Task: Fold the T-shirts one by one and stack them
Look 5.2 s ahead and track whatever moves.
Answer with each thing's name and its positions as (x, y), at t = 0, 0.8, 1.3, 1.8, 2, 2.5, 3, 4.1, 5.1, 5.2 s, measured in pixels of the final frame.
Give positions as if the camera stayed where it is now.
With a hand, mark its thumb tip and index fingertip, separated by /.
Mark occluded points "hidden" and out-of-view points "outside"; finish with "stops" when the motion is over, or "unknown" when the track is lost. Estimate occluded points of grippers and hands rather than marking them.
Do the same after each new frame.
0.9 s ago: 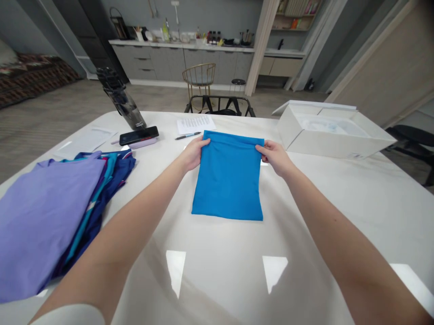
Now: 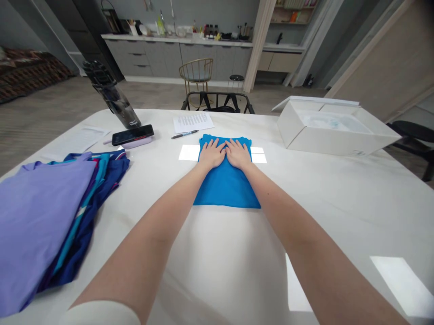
blue T-shirt: (227, 173) (227, 174) (225, 177) (226, 184) (226, 188) (228, 189) (228, 196) (232, 229) (391, 238) (391, 238)
left hand: (226, 149)/(226, 143) (226, 163)/(224, 154) (218, 183)/(218, 169) (220, 202)/(213, 180) (217, 208)/(221, 189) (192, 211)/(205, 201) (191, 221)/(200, 217) (233, 241)/(230, 214) (427, 301)/(399, 260) (433, 301)/(404, 260)
right hand: (227, 148)/(226, 142) (228, 160)/(229, 152) (233, 182)/(236, 169) (233, 201)/(234, 184) (236, 213)/(231, 198) (260, 214)/(249, 207) (266, 221)/(252, 216) (255, 207)/(260, 208) (418, 232)/(414, 231) (422, 232)/(417, 231)

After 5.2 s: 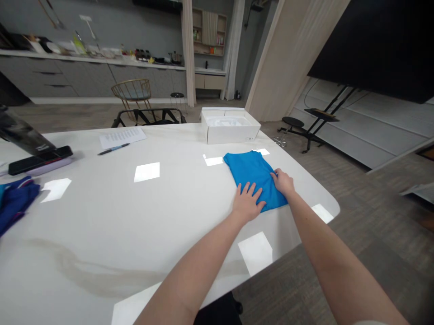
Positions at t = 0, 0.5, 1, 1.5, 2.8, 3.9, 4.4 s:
lavender printed T-shirt: outside outside outside outside (147, 217) (183, 209) (171, 198)
left hand: (267, 201)/(262, 188) (252, 206)/(249, 194) (144, 211)/(151, 205) outside (204, 250)/(218, 239) (172, 167)/(168, 158) (175, 159)/(175, 150)
right hand: (273, 172)/(274, 173) (272, 171)/(275, 169) (189, 189)/(188, 187) (35, 245)/(31, 246) (142, 217)/(133, 206) (169, 204)/(175, 188) (161, 195)/(170, 185)

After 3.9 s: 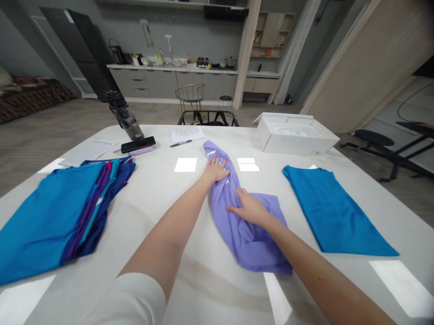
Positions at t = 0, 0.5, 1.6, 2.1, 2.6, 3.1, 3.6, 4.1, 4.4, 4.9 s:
lavender printed T-shirt: (239, 217) (227, 204) (224, 205) (216, 210) (220, 217) stops
left hand: (229, 170)/(225, 160) (231, 161)/(231, 152) (223, 187)/(227, 181) (197, 188)/(196, 177) (218, 183)/(219, 179) (219, 178)/(219, 177) (210, 165)/(208, 166) (215, 170)/(215, 166) (198, 160)/(200, 163) (214, 176)/(215, 174)
right hand: (227, 207)/(231, 192) (224, 197)/(230, 189) (238, 219)/(240, 220) (225, 200)/(228, 197) (220, 214)/(220, 214) (223, 188)/(228, 187) (220, 174)/(220, 172) (215, 167)/(214, 168) (222, 170)/(226, 164) (219, 168)/(219, 168)

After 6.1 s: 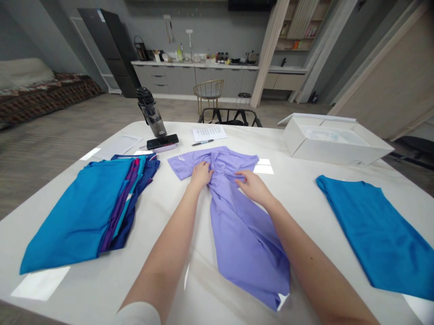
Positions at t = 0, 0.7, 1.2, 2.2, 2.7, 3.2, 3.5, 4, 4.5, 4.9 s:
lavender printed T-shirt: (235, 215) (231, 209) (247, 192) (247, 193) (248, 192) (250, 194) (253, 201) (232, 223) (223, 223) (224, 222)
left hand: (212, 170)/(210, 164) (217, 171)/(210, 163) (209, 169)/(204, 161) (229, 170)/(221, 160) (236, 176)/(238, 171) (246, 195)/(251, 184) (239, 208)/(256, 193) (228, 246)/(230, 228) (185, 259)/(198, 235) (213, 255)/(210, 231)
right hand: (236, 180)/(234, 174) (218, 166)/(224, 165) (302, 172)/(302, 173) (247, 172)/(252, 161) (251, 179)/(253, 173) (273, 212)/(271, 205) (264, 223)/(267, 224) (197, 322)/(192, 316) (264, 276)/(258, 262) (245, 266)/(244, 247)

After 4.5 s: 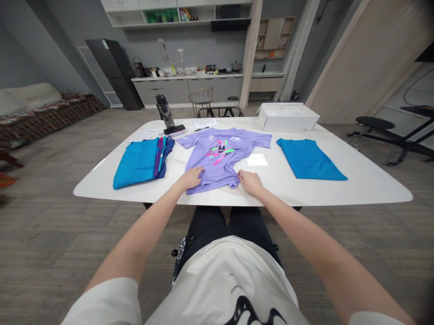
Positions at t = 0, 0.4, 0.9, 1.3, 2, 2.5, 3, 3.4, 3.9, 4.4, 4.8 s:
lavender printed T-shirt: (218, 157) (218, 156) (222, 160) (223, 163) (224, 163) (226, 163) (227, 167) (228, 169) (228, 170) (228, 169) (227, 166)
left hand: (199, 180)/(205, 170) (214, 173)/(212, 167) (213, 177)/(211, 169) (211, 187)/(213, 178) (220, 177)/(220, 168) (226, 164)/(226, 158) (215, 157)/(214, 152) (209, 140)/(205, 137) (201, 137)/(194, 136) (218, 135)/(216, 132) (219, 136)/(220, 136)
right hand: (240, 177)/(238, 175) (231, 174)/(230, 168) (279, 179)/(277, 173) (248, 185)/(250, 185) (251, 175)/(253, 167) (238, 164)/(240, 156) (250, 153)/(253, 149) (250, 135)/(254, 134) (252, 136)/(258, 134) (229, 135)/(233, 132) (231, 133)/(235, 129)

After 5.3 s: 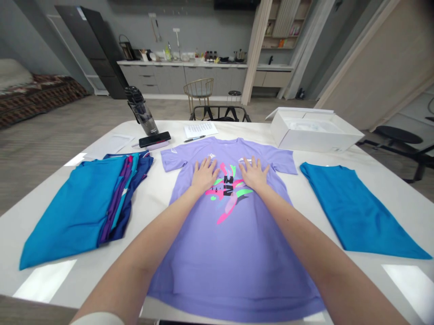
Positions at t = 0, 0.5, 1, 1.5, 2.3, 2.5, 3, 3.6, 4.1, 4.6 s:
left hand: (218, 170)/(216, 161) (225, 195)/(224, 181) (226, 202)/(226, 189) (226, 203)/(225, 189) (226, 201)/(226, 189) (227, 201)/(226, 188) (230, 195)/(228, 184) (246, 153)/(250, 148) (249, 143)/(248, 142) (247, 142)/(247, 141)
right hand: (241, 165)/(244, 159) (242, 185)/(251, 171) (242, 186)/(248, 175) (242, 187)/(248, 176) (246, 166)/(252, 158) (239, 155)/(244, 149) (237, 151)/(242, 147) (284, 153)/(285, 156) (293, 153)/(297, 154) (293, 147)/(294, 153)

